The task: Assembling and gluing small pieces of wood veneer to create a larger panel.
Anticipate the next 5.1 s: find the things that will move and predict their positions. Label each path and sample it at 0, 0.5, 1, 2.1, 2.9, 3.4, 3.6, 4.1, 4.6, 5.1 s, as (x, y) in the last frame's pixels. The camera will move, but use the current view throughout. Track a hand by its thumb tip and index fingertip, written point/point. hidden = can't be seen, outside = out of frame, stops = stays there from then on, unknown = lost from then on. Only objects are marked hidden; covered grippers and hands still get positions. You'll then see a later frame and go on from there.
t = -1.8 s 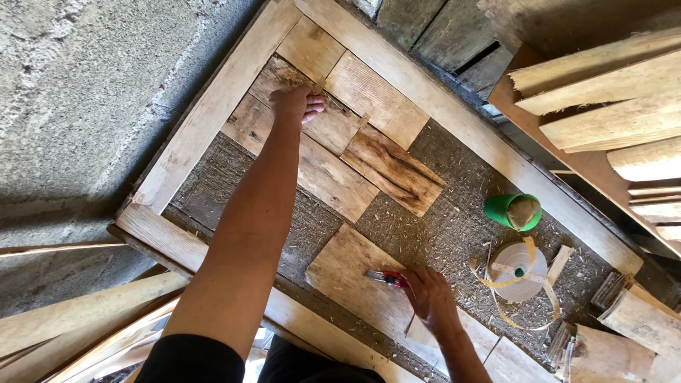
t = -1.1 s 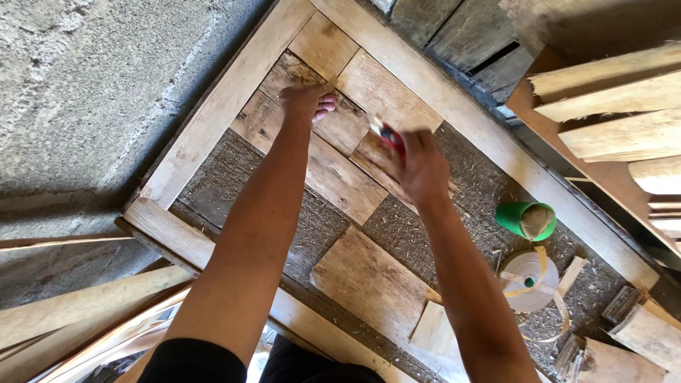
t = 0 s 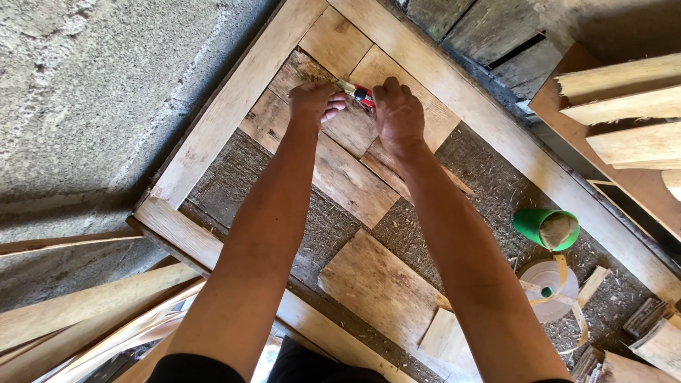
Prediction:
red utility knife: (364, 97) (363, 93) (369, 99) (366, 101) (379, 285) (383, 277) stops
left hand: (333, 84)/(333, 85) (333, 84)/(335, 86) (334, 85)/(336, 86) (335, 86)/(334, 88) (323, 105)/(316, 69) (327, 104)/(317, 68) (326, 103)/(319, 67) (325, 100)/(317, 66) (317, 98)/(324, 61) (330, 88)/(325, 54)
right hand: (375, 104)/(383, 97) (387, 99)/(384, 93) (386, 102)/(386, 98) (383, 101)/(385, 101) (398, 280)/(381, 269) (381, 240)/(378, 227) (363, 172)/(365, 140) (338, 122)/(333, 97) (396, 222)/(392, 203) (397, 332)/(395, 319)

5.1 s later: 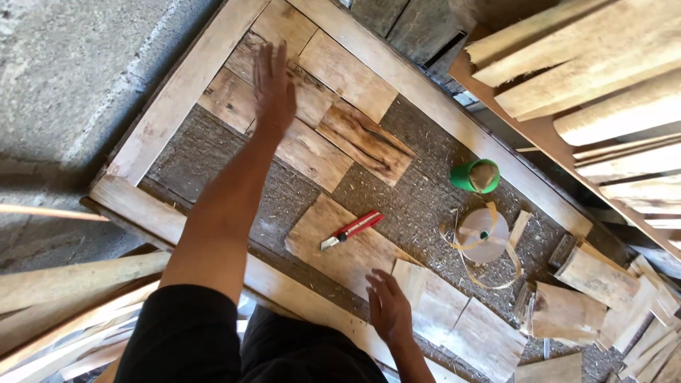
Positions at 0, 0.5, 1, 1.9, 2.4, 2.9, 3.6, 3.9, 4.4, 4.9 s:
short strip of brown paper tape: hidden hidden (351, 281) (352, 289) (353, 293) (354, 297) (357, 295) (355, 291) hidden hidden
left hand: (288, 73)/(279, 39) (319, 220)/(348, 230) (329, 268)/(350, 277) (339, 284)/(339, 281) (346, 291)/(347, 290) (350, 291)/(348, 290) (353, 289)/(349, 267) (352, 285)/(347, 259) (315, 206)/(309, 190) (307, 102)/(299, 89)
right hand: (370, 290)/(368, 278) (367, 235)/(361, 229) (357, 277)/(355, 277) (364, 287)/(359, 281) (363, 291)/(356, 291) (359, 299)/(362, 297) (361, 300)/(363, 300) (361, 295)/(363, 293) (384, 291)/(400, 267) (398, 318)/(414, 300)

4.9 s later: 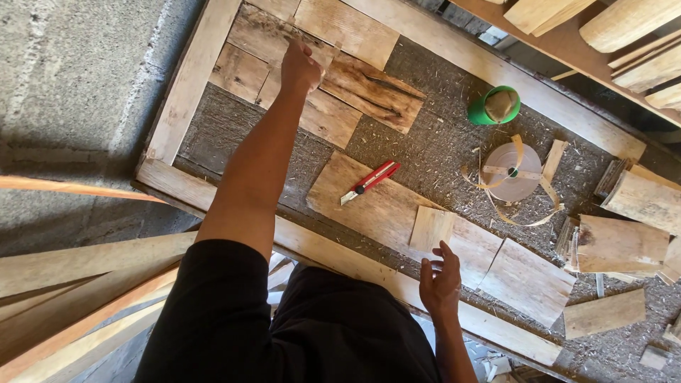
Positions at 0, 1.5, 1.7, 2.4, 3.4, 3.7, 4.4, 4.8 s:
left hand: (317, 64)/(307, 53) (321, 74)/(301, 58) (317, 76)/(297, 59) (317, 80)/(297, 60) (322, 82)/(294, 54) (325, 84)/(297, 64) (328, 81)/(298, 62) (327, 74)/(297, 60)

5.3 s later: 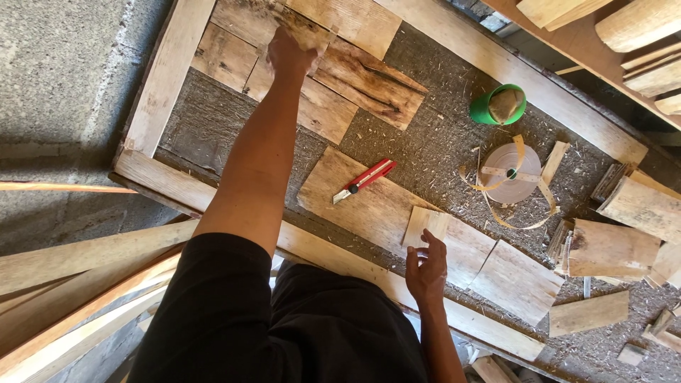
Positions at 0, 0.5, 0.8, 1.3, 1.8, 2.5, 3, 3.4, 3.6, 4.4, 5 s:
small square veneer piece: (425, 226) (425, 226) (425, 226) (425, 226) (425, 226) (425, 226) (450, 231) (484, 271) (538, 283) (628, 314) (628, 314)
wide rectangular veneer sheet: (516, 283) (516, 283) (516, 283) (516, 283) (516, 283) (516, 283) (516, 283) (516, 283) (516, 283) (516, 258) (542, 286)
left hand: (319, 51)/(283, 36) (326, 62)/(279, 29) (323, 66)/(288, 36) (296, 50)/(277, 42) (350, 206)/(333, 185) (420, 254)/(423, 225) (424, 257)/(465, 216) (458, 299)/(510, 270) (471, 312)/(497, 277) (432, 285)/(435, 257) (442, 283)/(439, 254)
right hand: (411, 248)/(426, 230) (412, 249)/(426, 232) (412, 250)/(427, 234) (422, 265)/(437, 248) (445, 284)/(462, 271) (503, 311)/(524, 300) (469, 300)/(485, 286) (488, 292)/(494, 279) (539, 313)/(540, 305) (559, 313)/(567, 314) (595, 347)/(593, 342)

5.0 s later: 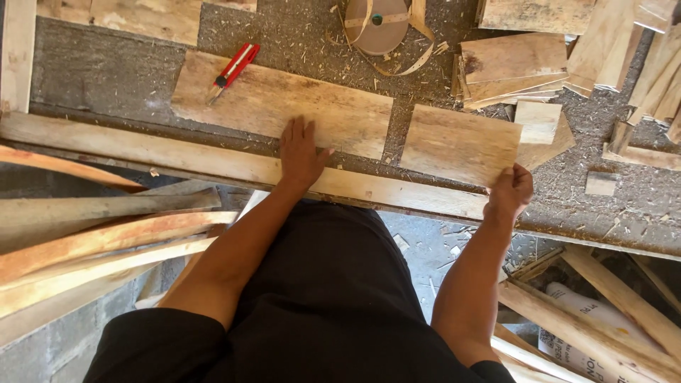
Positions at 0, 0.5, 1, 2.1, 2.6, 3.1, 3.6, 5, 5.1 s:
wide rectangular veneer sheet: (461, 146) (394, 159) (384, 137) (407, 121) (407, 124) (405, 108) (393, 104) (389, 88) (387, 89)
narrow brownish veneer sheet: (543, 150) (543, 150) (543, 150) (543, 150) (532, 155) (537, 157) (541, 168) (412, 115) (407, 113)
left hand: (330, 151)/(311, 120) (332, 136)/(333, 134) (333, 154)/(334, 146) (371, 159)/(372, 154) (367, 155)/(370, 151) (375, 149)/(375, 141) (368, 145)/(369, 140) (368, 135)/(370, 129) (370, 135)/(368, 131)
right hand: (509, 168)/(508, 166) (446, 159)/(446, 154) (449, 136)/(456, 128) (490, 155)/(553, 170) (495, 161)/(557, 177) (536, 171)/(538, 173) (535, 189)/(535, 192) (420, 140)/(425, 136) (415, 134)/(421, 130)

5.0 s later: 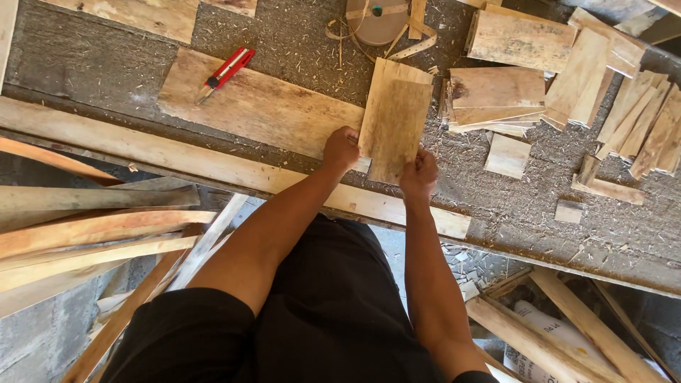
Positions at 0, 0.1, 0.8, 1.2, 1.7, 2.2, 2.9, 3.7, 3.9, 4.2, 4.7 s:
wide rectangular veneer sheet: (380, 101) (377, 102) (394, 112) (395, 110) (397, 108) (398, 107) stops
left hand: (356, 147)/(359, 140) (359, 147)/(357, 142) (353, 146)/(360, 128) (365, 145)/(360, 128) (360, 147)/(367, 118) (359, 145)/(367, 118) (358, 132)/(366, 124) (351, 136)/(366, 122) (350, 135)/(365, 121) (354, 133)/(366, 122) (364, 127)/(368, 117)
right hand: (408, 154)/(413, 151) (404, 148)/(409, 145) (391, 139)/(397, 138) (394, 140)/(396, 138) (397, 133)/(396, 135) stops

